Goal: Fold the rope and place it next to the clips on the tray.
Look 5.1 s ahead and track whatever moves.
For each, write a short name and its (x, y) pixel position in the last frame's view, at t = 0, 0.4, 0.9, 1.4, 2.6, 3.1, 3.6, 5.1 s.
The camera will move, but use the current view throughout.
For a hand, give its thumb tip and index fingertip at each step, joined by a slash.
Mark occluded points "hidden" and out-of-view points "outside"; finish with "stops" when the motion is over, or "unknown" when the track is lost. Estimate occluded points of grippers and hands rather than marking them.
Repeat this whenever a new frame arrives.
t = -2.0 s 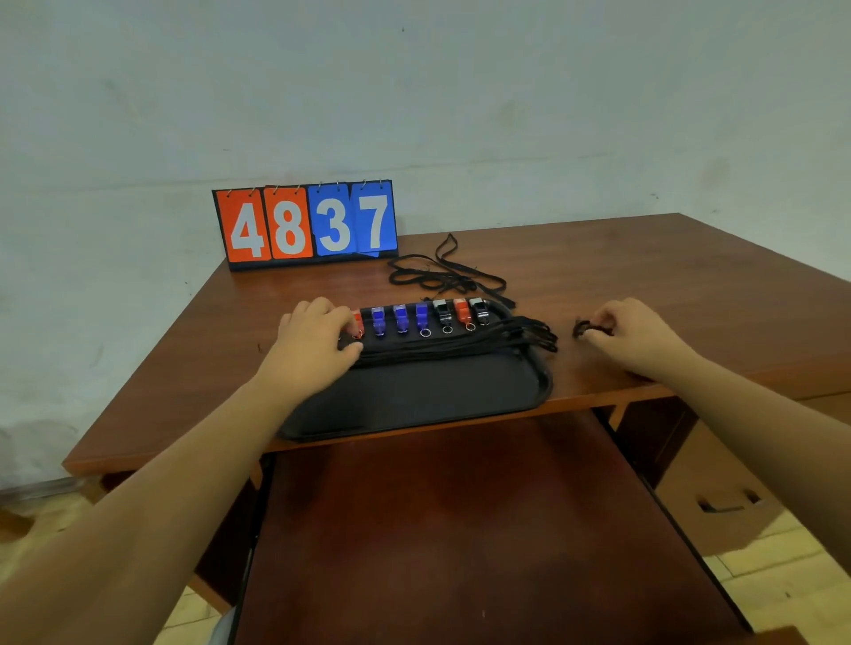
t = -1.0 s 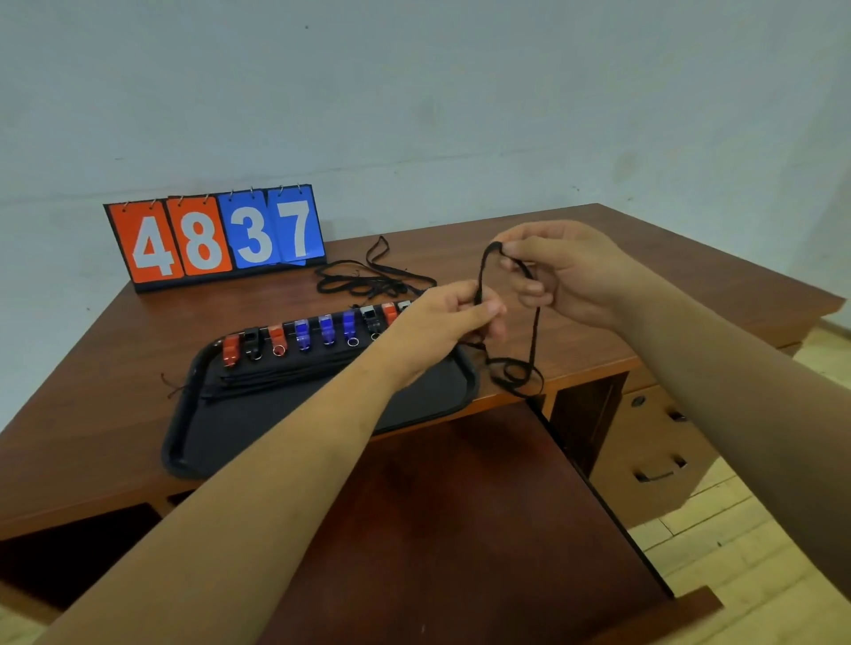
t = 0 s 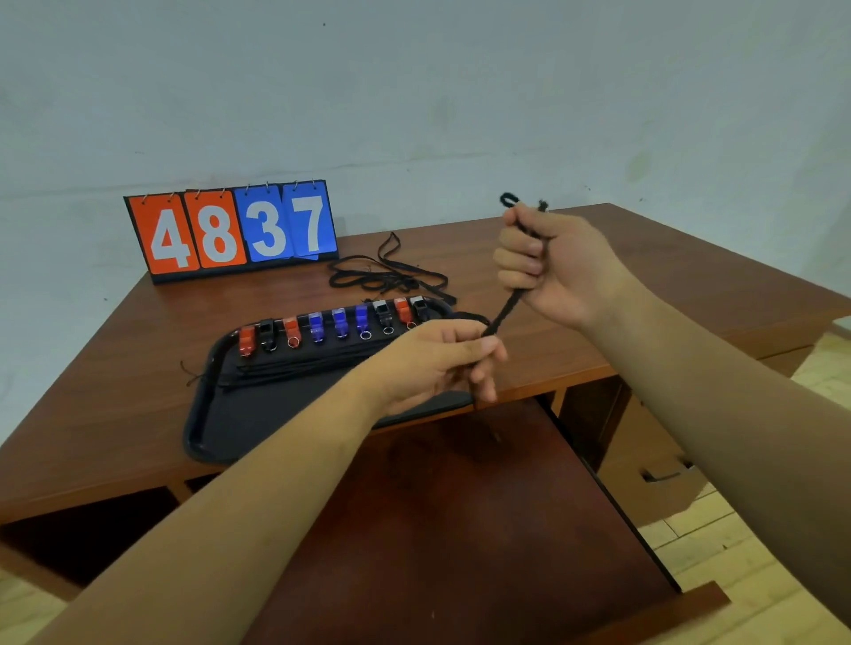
black lanyard rope: (505, 309) (495, 360) (437, 339) (426, 358) (378, 358) (367, 368) (363, 369) (380, 372)
black lanyard rope: (394, 275) (394, 275) (394, 275) (394, 275) (394, 275) (394, 275) (394, 275) (417, 259)
left hand: (491, 343)/(505, 363) (422, 351)/(436, 362) (406, 331)/(411, 347) (350, 343)/(363, 353) (280, 360)/(287, 384) (238, 403)/(245, 398) (235, 392)/(232, 394) (384, 273)/(385, 272)
right hand: (512, 213)/(510, 224) (505, 355)/(508, 349) (443, 333)/(448, 353) (453, 355)/(471, 376) (428, 345)/(422, 356) (471, 339)/(466, 343) (462, 339)/(458, 343) (443, 259)/(443, 263)

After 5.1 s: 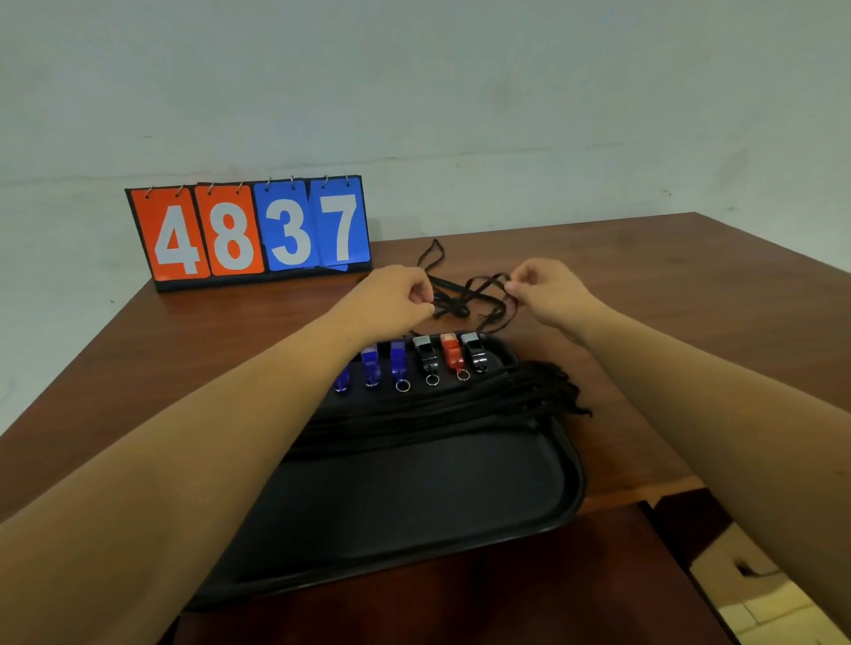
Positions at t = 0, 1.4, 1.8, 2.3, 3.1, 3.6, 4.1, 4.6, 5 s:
black lanyard rope: (481, 293) (578, 280) (639, 366) (680, 249) (492, 229) (309, 306) (276, 347) (242, 406) (237, 402)
left hand: (431, 303)/(432, 301) (530, 249)/(527, 254) (539, 253)/(541, 239) (700, 270)/(689, 270) (516, 152)/(528, 176) (268, 209)/(276, 206) (220, 238)/(215, 238) (258, 262)/(277, 265) (244, 244)/(277, 269)
right hand: (508, 285)/(507, 290) (609, 219)/(623, 228) (634, 290)/(636, 292) (715, 125)/(715, 113) (537, 195)/(458, 255) (341, 337)/(369, 342) (361, 410)/(372, 462) (270, 431)/(297, 370) (291, 342)/(259, 395)

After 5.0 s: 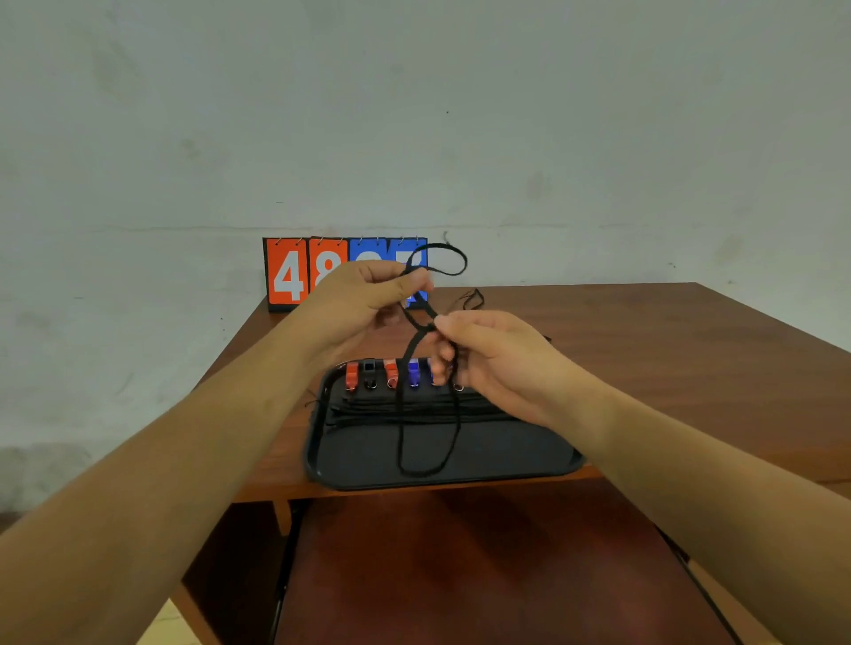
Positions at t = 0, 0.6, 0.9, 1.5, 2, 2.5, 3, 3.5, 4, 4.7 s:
black lanyard rope: (428, 339) (472, 360) (495, 392) (439, 342) (441, 398) (461, 416) (462, 423) (456, 428) stops
left hand: (428, 276)/(434, 289) (417, 279)/(417, 279) (468, 308)/(471, 310) (355, 292)/(365, 295) (331, 365)/(348, 361) (366, 429)/(352, 447) (349, 422)/(352, 438) (344, 433)/(344, 431) (337, 408)/(347, 401) (448, 339)/(451, 336)
right hand: (436, 324)/(424, 345) (479, 300)/(465, 319) (441, 337)/(443, 340) (492, 371)/(494, 390) (543, 406)/(564, 431) (576, 411)/(575, 420) (578, 424)/(578, 425) (569, 416)/(568, 417) (571, 404)/(568, 405) (528, 340)/(526, 338)

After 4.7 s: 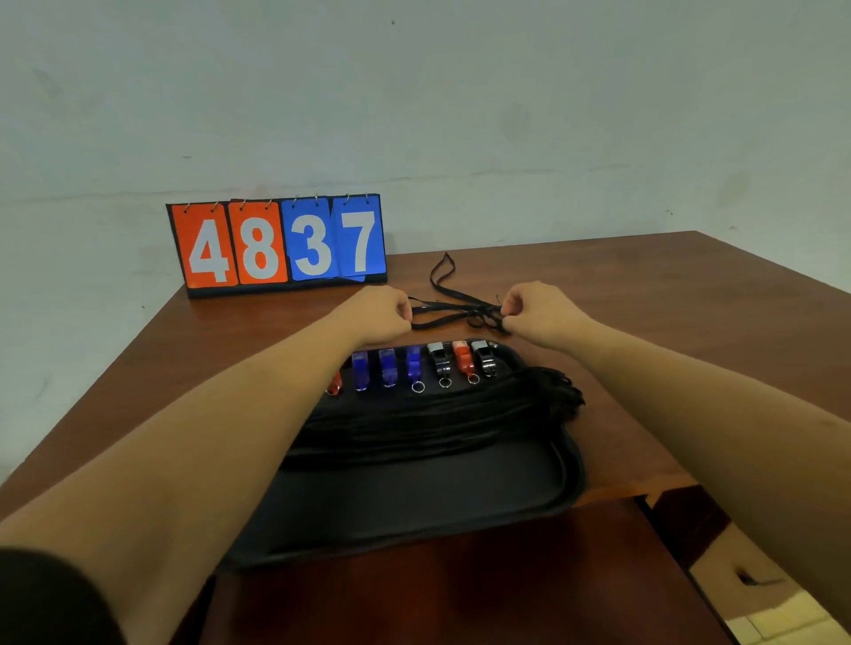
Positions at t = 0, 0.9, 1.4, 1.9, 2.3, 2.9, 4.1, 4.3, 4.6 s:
black lanyard rope: (449, 314) (453, 249) (483, 249) (504, 254) (567, 245) (539, 225) (464, 259) (454, 317) (431, 421)
black lanyard rope: (481, 315) (498, 285) (578, 263) (653, 301) (682, 388) stops
left hand: (406, 325)/(411, 320) (454, 198)/(458, 198) (509, 183)/(517, 185) (529, 210)/(535, 214) (579, 189)/(574, 195) (562, 209)/(556, 221) (378, 252)/(389, 272) (328, 308)/(333, 335) (301, 417)/(298, 430)
right hand: (506, 319)/(503, 316) (560, 280)/(569, 263) (549, 224)/(530, 239) (650, 280)/(636, 306) (642, 312)/(663, 281) (597, 223)/(582, 245) (510, 253)/(528, 257) (518, 318)/(514, 323) (538, 410)/(533, 422)

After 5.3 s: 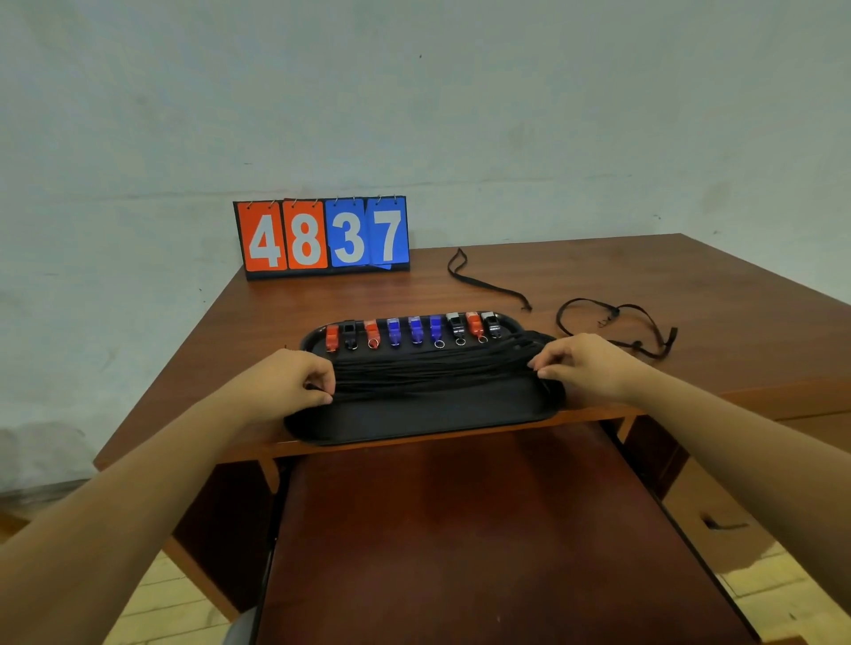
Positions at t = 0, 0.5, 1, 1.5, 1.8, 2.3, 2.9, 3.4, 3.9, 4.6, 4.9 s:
black lanyard rope: (479, 282) (479, 282) (479, 282) (487, 287) (491, 271) (506, 243) (483, 265) (446, 382) (436, 392) (441, 388) (444, 389)
left hand: (329, 399)/(332, 397) (321, 396)/(328, 386) (420, 315)/(420, 318) (469, 284)/(471, 292) (490, 253)/(492, 284) (505, 231)/(512, 236) (418, 267)/(422, 275) (358, 378)/(359, 388) (332, 404)/(338, 406) (348, 374)/(344, 371) (443, 336)/(444, 340)
right hand: (539, 373)/(531, 374) (534, 378)/(525, 373) (546, 304)/(545, 308) (526, 300)/(532, 302) (504, 273)/(500, 274) (499, 267)/(505, 221) (522, 276)/(518, 289) (536, 375)/(527, 381) (541, 379)/(538, 381) (544, 363)/(538, 359) (613, 348)/(610, 338)

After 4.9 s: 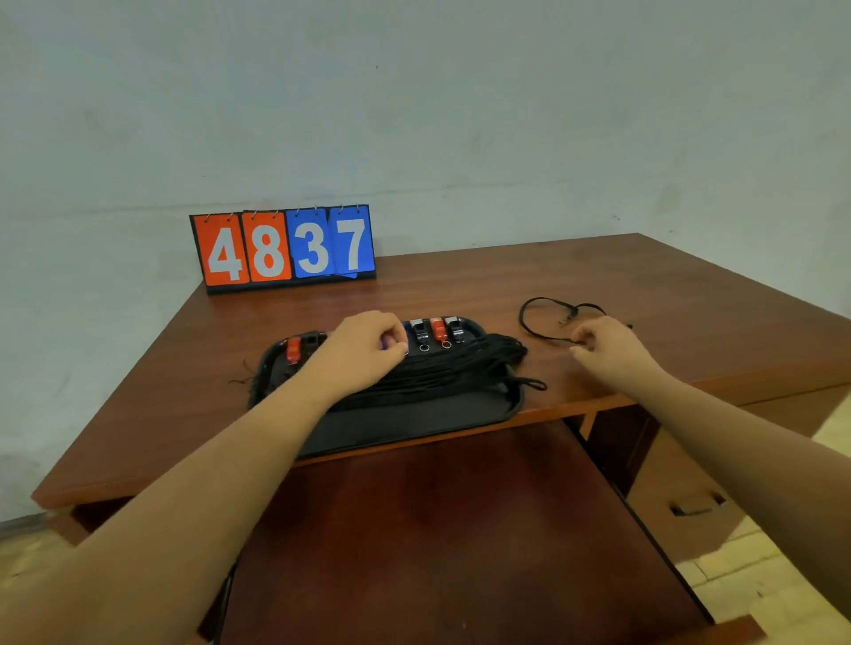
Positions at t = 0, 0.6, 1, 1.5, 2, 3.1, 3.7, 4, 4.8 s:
black lanyard rope: (565, 319) (584, 308) (617, 269) (631, 282) (587, 345) (478, 371) (462, 375) (452, 369) (427, 421)
left hand: (403, 343)/(404, 347) (509, 335)/(511, 340) (584, 304)/(551, 258) (540, 314)/(557, 326) (520, 302)/(533, 321) (448, 307)/(469, 305) (385, 331)/(407, 335) (386, 351)/(399, 347) (341, 395)/(343, 413)
right hand: (572, 347)/(569, 337) (590, 332)/(585, 339) (575, 224)/(579, 231) (647, 240)/(658, 243) (546, 317)/(511, 312) (440, 387)/(421, 357) (454, 356)/(446, 372) (468, 354)/(458, 371) (481, 393)/(492, 413)

